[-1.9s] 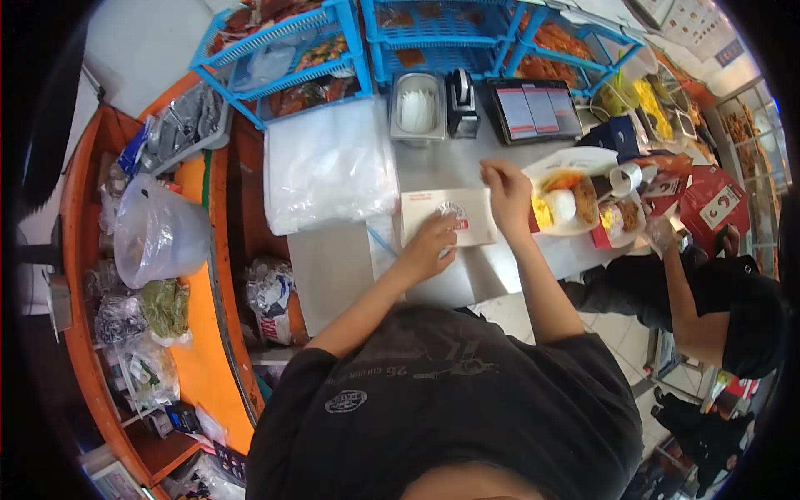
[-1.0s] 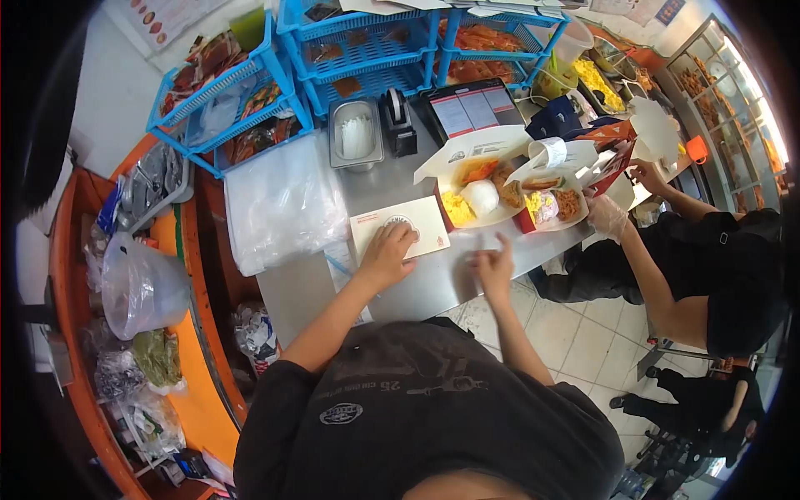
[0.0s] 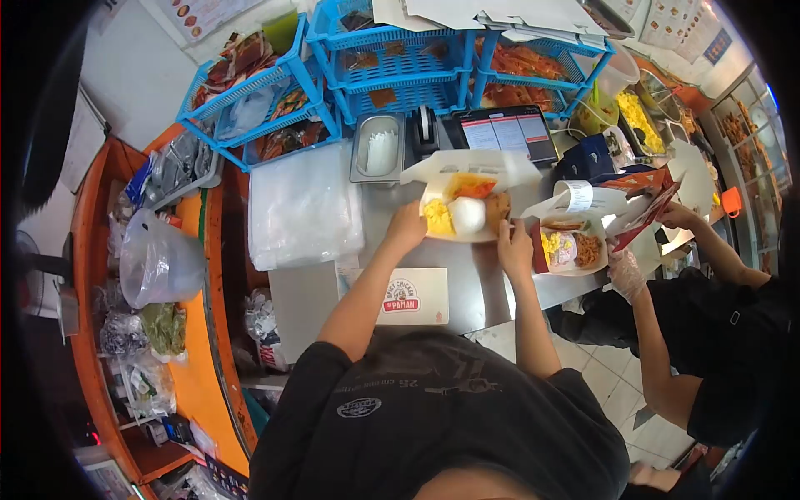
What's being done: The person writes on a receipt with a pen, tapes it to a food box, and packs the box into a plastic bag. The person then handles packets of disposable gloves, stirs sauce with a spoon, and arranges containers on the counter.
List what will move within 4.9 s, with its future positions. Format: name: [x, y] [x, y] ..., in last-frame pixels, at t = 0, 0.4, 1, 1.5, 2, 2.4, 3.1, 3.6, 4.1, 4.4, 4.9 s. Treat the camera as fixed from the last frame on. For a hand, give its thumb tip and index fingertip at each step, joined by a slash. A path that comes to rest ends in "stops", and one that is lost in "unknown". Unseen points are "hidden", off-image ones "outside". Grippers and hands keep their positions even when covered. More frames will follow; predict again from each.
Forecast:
cream and red box of chicken, rice and egg: [466, 209] [397, 243] [337, 324] [335, 327] [366, 311] [375, 307] [381, 300] [384, 293] [387, 296] stops
left hand: [421, 216]/[420, 209] [365, 240]/[372, 236] [357, 238]/[362, 224] [351, 252]/[352, 243] [360, 309]/[337, 290] [360, 299]/[355, 277] [374, 333]/[370, 322] [389, 329]/[387, 325] [392, 332]/[386, 330] [393, 332]/[397, 324] [385, 333]/[391, 325]
right hand: [504, 222]/[511, 222] [483, 240]/[485, 248] [440, 232]/[438, 217] [444, 240]/[436, 231] [441, 300]/[461, 283] [436, 306]/[444, 284] [438, 324]/[438, 299] [427, 147]/[429, 152] [451, 179]/[454, 177] [433, 335]/[483, 302] [419, 330]/[419, 308]

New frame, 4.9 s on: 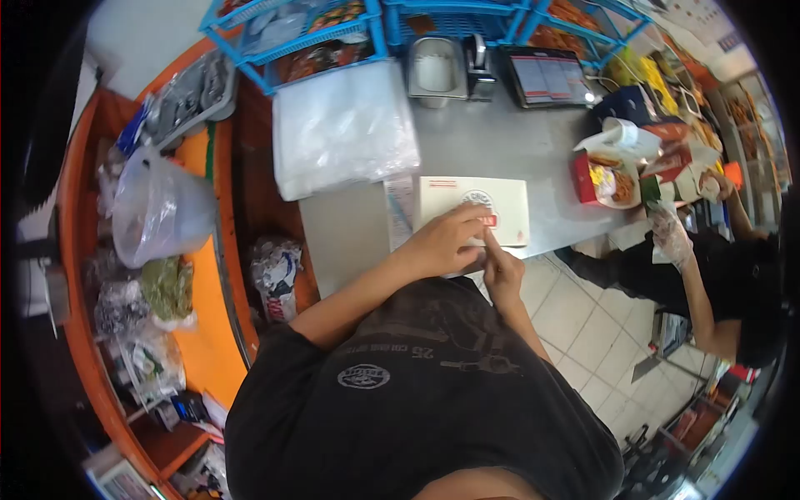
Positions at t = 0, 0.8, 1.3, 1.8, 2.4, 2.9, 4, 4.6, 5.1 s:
white paper receipt: [400, 210] [388, 207] [361, 139] [406, 139] [375, 159] [369, 160] [388, 164] [391, 159] [466, 198]
left hand: [477, 248]/[484, 239] [389, 194]/[383, 193] [369, 156]/[364, 143] [405, 170]/[404, 149] [368, 180]/[359, 162] [369, 179]/[359, 162] [369, 167]/[374, 153] [368, 165]/[378, 153] [382, 177]/[381, 175]
right hand: [492, 251]/[499, 225] [495, 74]/[492, 77] [491, 97]/[495, 99] [402, 111]/[390, 101] [481, 70]/[479, 76] [518, 81]/[522, 77] [532, 87]/[548, 60] [537, 87]/[561, 64] [528, 227]/[520, 160]

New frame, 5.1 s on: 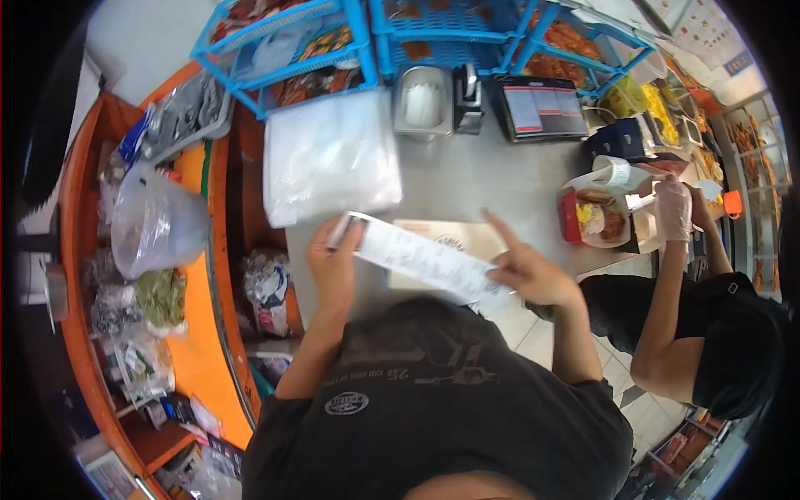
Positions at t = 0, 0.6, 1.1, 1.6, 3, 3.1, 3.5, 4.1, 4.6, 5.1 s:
cream and red food box: hidden hidden hidden [513, 265] [468, 249] [465, 249] [472, 227] stops
cream and red box of chicken, rice and egg: [444, 254] [444, 254] [445, 256] [508, 254] [466, 236] [481, 218] [502, 193] stops
white paper receipt: [422, 257] [447, 248] [446, 248] [544, 258] [469, 224] [489, 206] [515, 191] stops
clear plastic bag: hidden hidden hidden hidden hidden hidden [321, 165] [335, 192] [342, 186] [307, 171]
left hand: [353, 223]/[353, 219] [383, 232]/[388, 237] [398, 217]/[384, 200] [475, 292]/[522, 242] [448, 252]/[412, 223] [453, 215]/[420, 185] [327, 203]/[317, 187] [320, 218]/[313, 202] [323, 217]/[316, 199] [274, 199]/[182, 172]
right hand: [495, 278]/[491, 210] [519, 246]/[530, 201] [496, 248]/[514, 207] [550, 255]/[555, 217] [500, 231]/[510, 196] [503, 229]/[521, 201] [368, 186]/[368, 156] [309, 182]/[311, 173] [299, 164]/[306, 160] [227, 36]/[289, 74]

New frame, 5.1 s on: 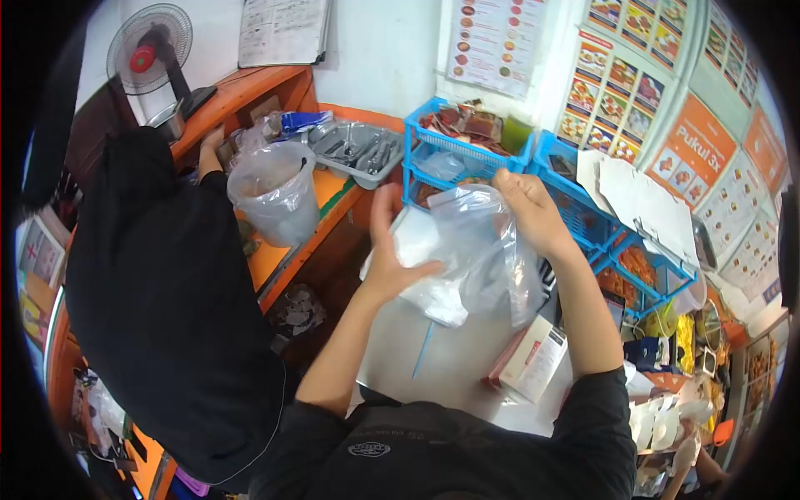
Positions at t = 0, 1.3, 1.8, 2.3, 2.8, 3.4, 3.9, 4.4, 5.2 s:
cream and red food box: [505, 362] [505, 362] [505, 362] [505, 362] [505, 362] [505, 362] hidden hidden [519, 371]
clear plastic bag: [481, 256] [479, 341] [468, 360] [495, 310] [489, 375] [474, 333] [455, 342] [457, 351] [499, 355]
left hand: [437, 258]/[397, 198] [447, 315]/[429, 284] [441, 337]/[430, 340] [367, 295]/[357, 311] [356, 318]/[367, 353] [460, 322]/[451, 307] [408, 315]/[402, 301] [442, 351]/[449, 341] [531, 327]/[524, 324]
right hand: [497, 173]/[502, 209] [485, 317]/[488, 326] [486, 336]/[493, 336] [591, 318]/[593, 334] [589, 346]/[559, 362] [565, 267]/[562, 261] [484, 358]/[486, 332] [490, 376]/[487, 361] [551, 397]/[535, 391]

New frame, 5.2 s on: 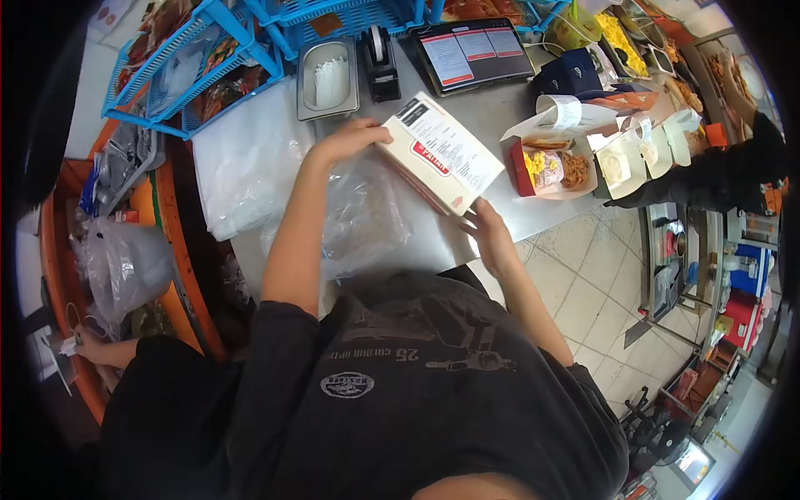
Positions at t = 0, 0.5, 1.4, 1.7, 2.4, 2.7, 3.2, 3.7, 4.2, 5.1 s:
cream and red food box: [421, 190] hidden hidden hidden hidden hidden hidden hidden [409, 217] hidden
cream and red box of chicken, rice and egg: [440, 152] [437, 134] [407, 195] [407, 195] [405, 201] [403, 200] [404, 197] [404, 195] [398, 180] [385, 189]
white paper receipt: [450, 141] [441, 117] [404, 186] [404, 186] [405, 186] [402, 190] [402, 187] [401, 183] [395, 164] [403, 168]
clear plastic bag: [350, 222] [350, 222] [390, 216] [400, 188] [407, 185] [403, 185] [406, 188] [406, 196] [408, 199] [341, 213]
left hand: [389, 135]/[386, 131] [384, 121]/[383, 107] [329, 203]/[321, 200] [337, 173]/[334, 171] [368, 196]/[355, 173] [362, 195]/[345, 169] [359, 191]/[339, 176] [363, 192]/[329, 180] [369, 225]/[340, 211] [254, 189]/[266, 170]
right hand: [484, 198]/[462, 196] [487, 148]/[464, 145] [468, 134]/[468, 141] [454, 143]/[451, 133] [458, 136]/[447, 131] [447, 148]/[440, 136] [450, 150]/[440, 133] [462, 169]/[463, 155] [452, 192]/[466, 151] [494, 105]/[483, 70]

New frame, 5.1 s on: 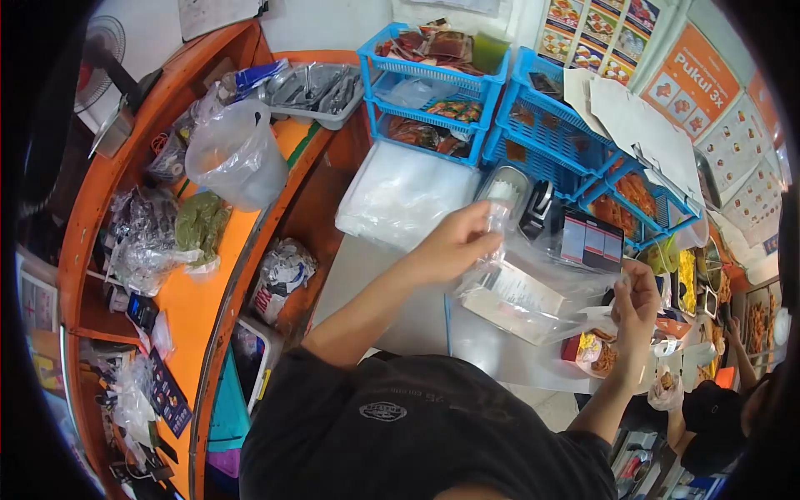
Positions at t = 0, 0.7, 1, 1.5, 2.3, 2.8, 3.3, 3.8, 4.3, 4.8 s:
cream and red box of chicken, rice and egg: [515, 300] [515, 300] [515, 300] [515, 300] [515, 300] [515, 300] [515, 300] [515, 300] [504, 299] [511, 251]
white paper receipt: [520, 289] [520, 289] [520, 289] [520, 289] [520, 289] [520, 289] [514, 290] [509, 291] [503, 292] [507, 230]
clear plastic bag: [531, 287] [490, 221] [498, 198] [573, 256] [530, 271] [554, 281] [521, 292] [511, 287] [498, 297] [492, 251]
left hand: [499, 238]/[509, 235] [457, 95]/[450, 87] [430, 181]/[458, 188] [530, 246]/[525, 176] [521, 241]/[517, 211] [518, 229]/[520, 236] [508, 305]/[527, 235] [493, 315]/[534, 288] [510, 304]/[517, 297] [528, 226]/[504, 220]
right hand: [616, 284]/[621, 265] [504, 227]/[509, 197] [511, 221]/[530, 182] [659, 239]/[675, 215] [525, 266]/[532, 263] [624, 284]/[638, 251] [538, 262]/[545, 260] [498, 235]/[500, 235] [589, 268]/[595, 261] [477, 285]/[477, 273]

